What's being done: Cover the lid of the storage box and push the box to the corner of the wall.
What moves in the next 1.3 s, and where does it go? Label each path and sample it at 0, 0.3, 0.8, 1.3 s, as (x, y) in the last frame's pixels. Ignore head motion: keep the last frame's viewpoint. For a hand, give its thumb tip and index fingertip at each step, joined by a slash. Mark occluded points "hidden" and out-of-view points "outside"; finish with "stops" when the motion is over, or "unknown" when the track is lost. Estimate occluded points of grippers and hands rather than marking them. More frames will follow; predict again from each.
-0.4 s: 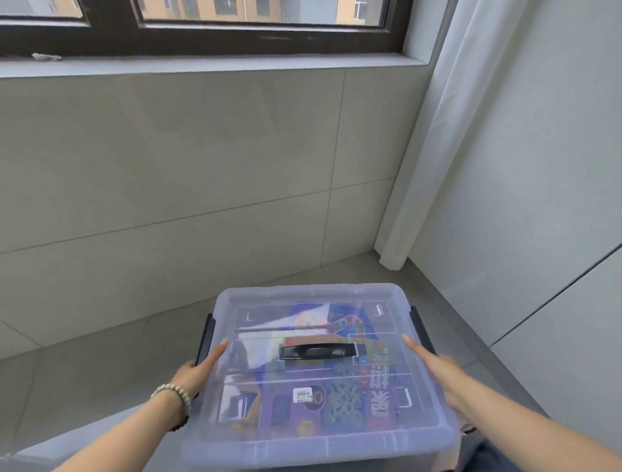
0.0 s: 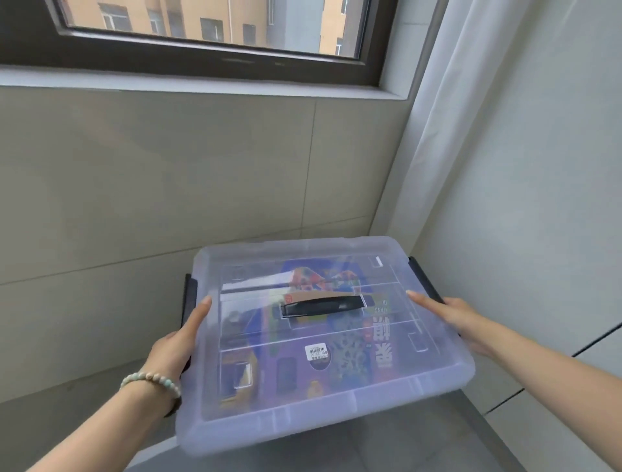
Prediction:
translucent plastic storage box with lid: (324, 331) (332, 297) (339, 310) (339, 310)
right hand: (406, 296)/(408, 307) (396, 262)/(400, 267) (393, 280)/(402, 279) (366, 329)/(364, 307)

